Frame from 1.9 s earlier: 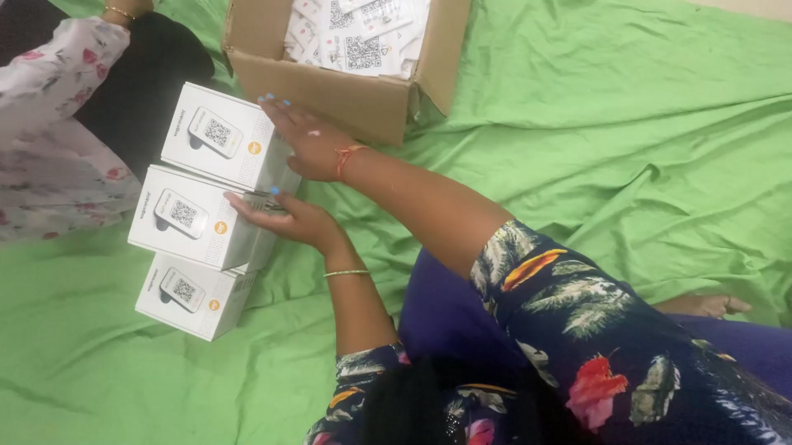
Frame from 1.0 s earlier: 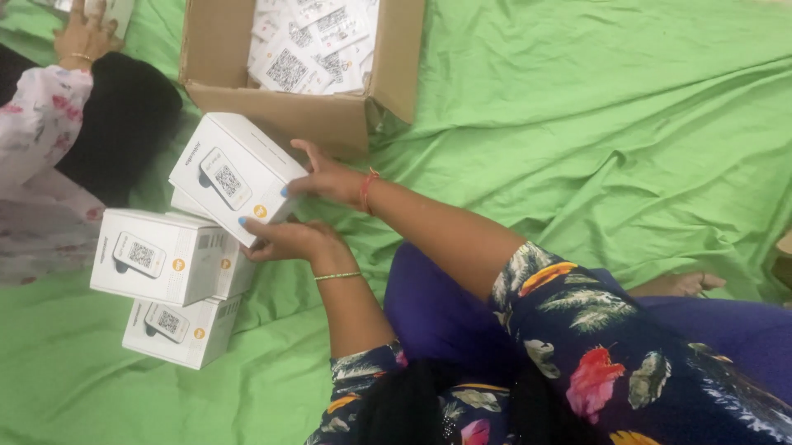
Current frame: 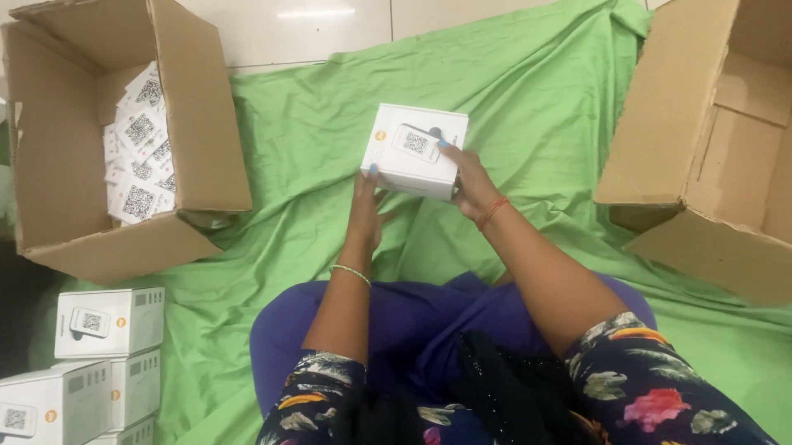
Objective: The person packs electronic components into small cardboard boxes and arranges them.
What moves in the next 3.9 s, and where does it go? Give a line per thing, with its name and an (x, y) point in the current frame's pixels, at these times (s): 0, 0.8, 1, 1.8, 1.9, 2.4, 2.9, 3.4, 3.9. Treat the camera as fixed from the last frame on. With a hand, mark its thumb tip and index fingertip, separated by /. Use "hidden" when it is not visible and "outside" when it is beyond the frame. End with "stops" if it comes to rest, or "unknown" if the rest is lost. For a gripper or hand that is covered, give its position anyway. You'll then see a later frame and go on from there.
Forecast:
left hand: (374, 169)/(367, 162) (436, 215)/(415, 160) (427, 221)/(418, 163) (412, 194)/(411, 156) (406, 180)/(404, 152) (387, 166)/(386, 153) (386, 160)/(391, 150) (404, 171)/(398, 142) (395, 174)/(394, 142)
right hand: (443, 146)/(430, 148) (446, 156)/(437, 174) (446, 155)/(441, 176) (461, 133)/(447, 141) (457, 144)/(441, 145) (428, 206)/(431, 197) (416, 221)/(424, 220) (450, 193)/(425, 186) (429, 174)/(420, 170)

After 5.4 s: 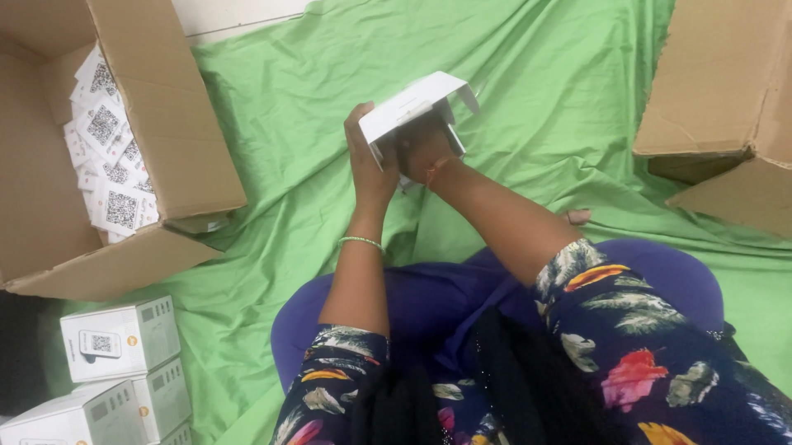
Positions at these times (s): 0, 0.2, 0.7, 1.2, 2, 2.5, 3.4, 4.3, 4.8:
white product box: (415, 117) (415, 115) (424, 156) (424, 156) (424, 156) (424, 156) (424, 156) (424, 156) (437, 182)
large open cardboard carton: (739, 105) (739, 105) (739, 105) (739, 105) outside outside (683, 30) (678, 120) (678, 120)
coiled black cable: hidden hidden (471, 176) (469, 119) (658, 105) stops
plastic-wrapped power adapter: hidden hidden (464, 155) (479, 93) (701, 94) stops
left hand: (392, 137)/(367, 105) (389, 134)/(369, 103) (390, 177)/(359, 107) (418, 131)/(415, 98) (661, 38)/(660, 23) (633, 49)/(625, 35) (548, 85)/(516, 51) (463, 124)/(441, 93) (446, 236)/(410, 186)
right hand: (394, 141)/(395, 130) (392, 146)/(398, 136) (451, 169)/(439, 156) (455, 87)/(444, 83) (658, 17)/(714, 17) (682, 28)/outside (550, 118)/(557, 106) (533, 93)/(547, 37) (468, 223)/(445, 165)

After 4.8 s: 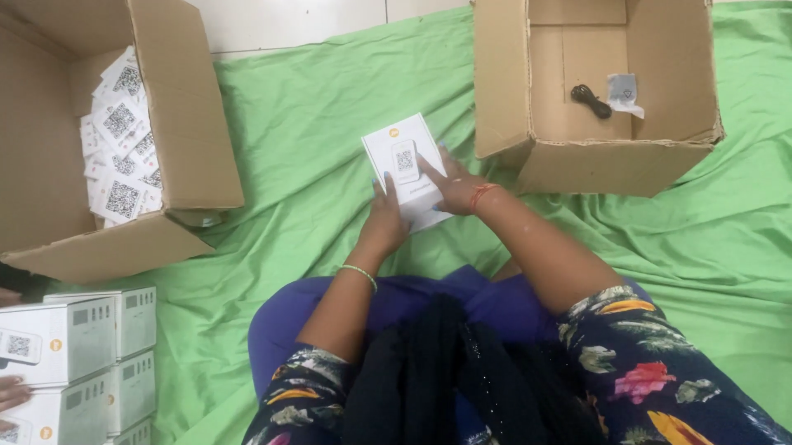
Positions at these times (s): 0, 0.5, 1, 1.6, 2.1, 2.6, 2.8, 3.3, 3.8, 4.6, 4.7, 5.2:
white product box: (407, 168) (406, 155) (402, 148) (395, 147) (401, 146) (404, 145) (401, 143) (398, 144) (403, 170) (790, 138) outside (754, 247)
left hand: (414, 222)/(382, 173) (395, 186)/(361, 157) (375, 167)/(364, 150) (362, 160)/(355, 152) (367, 163)/(361, 152) (366, 163)/(363, 148) (366, 163)/(364, 148) (385, 167)/(379, 152) (366, 162)/(367, 159) (697, 175)/(683, 128) (751, 192)/(730, 168) (698, 200)/(667, 187)
right hand: (434, 211)/(416, 156) (430, 185)/(434, 128) (442, 118)/(453, 157) (430, 126)/(444, 153) (438, 130)/(456, 149) (445, 131)/(437, 100) (443, 131)/(435, 110) (425, 152)/(425, 121) (433, 136)/(423, 132) outside outside (736, 235)/(791, 226)

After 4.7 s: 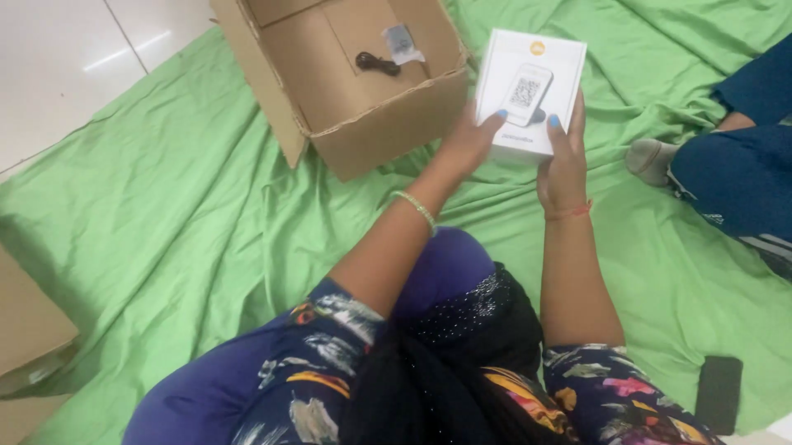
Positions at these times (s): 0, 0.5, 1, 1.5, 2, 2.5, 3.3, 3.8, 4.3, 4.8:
white product box: (528, 95) (544, 152) (505, 181) stops
large open cardboard carton: (346, 68) (346, 68) (334, 61) (324, 48) (338, 62) (307, 83) (329, 139) stops
left hand: (506, 112)/(492, 97) (489, 132)/(474, 127) (348, 110)/(350, 107) (355, 101)/(356, 101) (397, 132)/(393, 130) (313, 132)/(311, 144) outside outside outside (28, 400)/(17, 398)
right hand: (552, 119)/(572, 83) (529, 150)/(563, 126) (422, 66)/(435, 50) (426, 58)/(438, 45) (463, 94)/(464, 69) (420, 83)/(465, 88) outside outside outside (89, 377)/(88, 324)

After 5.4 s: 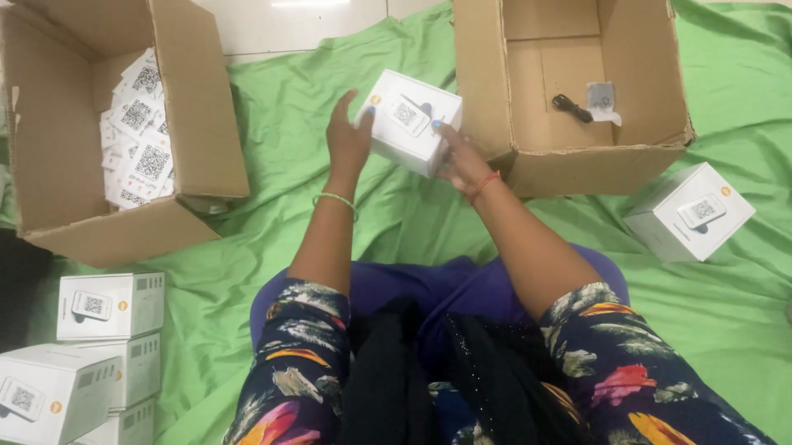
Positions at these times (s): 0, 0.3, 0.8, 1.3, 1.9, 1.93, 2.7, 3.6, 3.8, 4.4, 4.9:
white product box: (411, 121) (403, 131) (397, 126) (388, 114) (395, 123) (395, 123) (403, 130) (402, 123) (399, 123) stops
left hand: (375, 117)/(359, 93) (416, 193)/(408, 133) (398, 184)/(391, 134) (389, 171)/(379, 121) (373, 137)/(371, 114) (371, 134)/(369, 112) (381, 121)/(378, 104) (379, 116)/(378, 105) (376, 114)/(376, 105) (377, 116)/(378, 103) (371, 119)/(374, 104)
right hand: (441, 126)/(434, 125) (420, 133)/(416, 134) (421, 146)/(420, 162) (428, 125)/(418, 135) (423, 171)/(402, 148) (423, 173)/(402, 153) (419, 133)/(409, 128) (373, 145)/(383, 117) (376, 145)/(384, 121) (382, 151)/(381, 121) (388, 139)/(385, 130)

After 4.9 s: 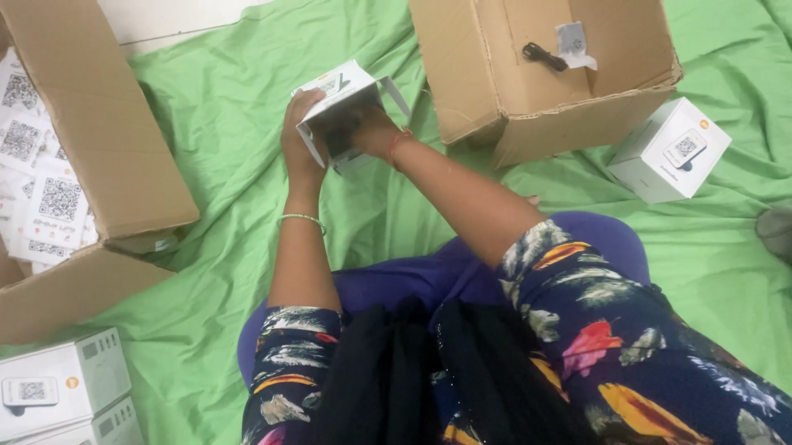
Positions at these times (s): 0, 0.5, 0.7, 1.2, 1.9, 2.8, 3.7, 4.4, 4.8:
white product box: (344, 114) (366, 120) (366, 120) (366, 120) (350, 122) (345, 125) (347, 114) (364, 127) outside
coiled black cable: hidden (397, 108) (483, 1) (512, 58) (512, 58) (512, 58) (512, 58) (512, 58) hidden
plastic-wrapped power adapter: hidden (434, 97) outside outside (557, 10) (557, 10) (557, 10) (557, 10) hidden
left hand: (320, 113)/(320, 95) (302, 102)/(301, 79) (434, 16)/(445, 8) outside (350, 165)/(318, 127) (303, 108)/(306, 137) (307, 119)/(306, 113) (338, 134)/(318, 121) (559, 28)/outside
right hand: (347, 129)/(341, 119) (437, 102)/(421, 77) (500, 3)/outside (530, 5)/outside (384, 152)/(378, 103) (378, 74)/(395, 106) (375, 88)/(383, 72) (380, 89)/(369, 98) (680, 11)/outside

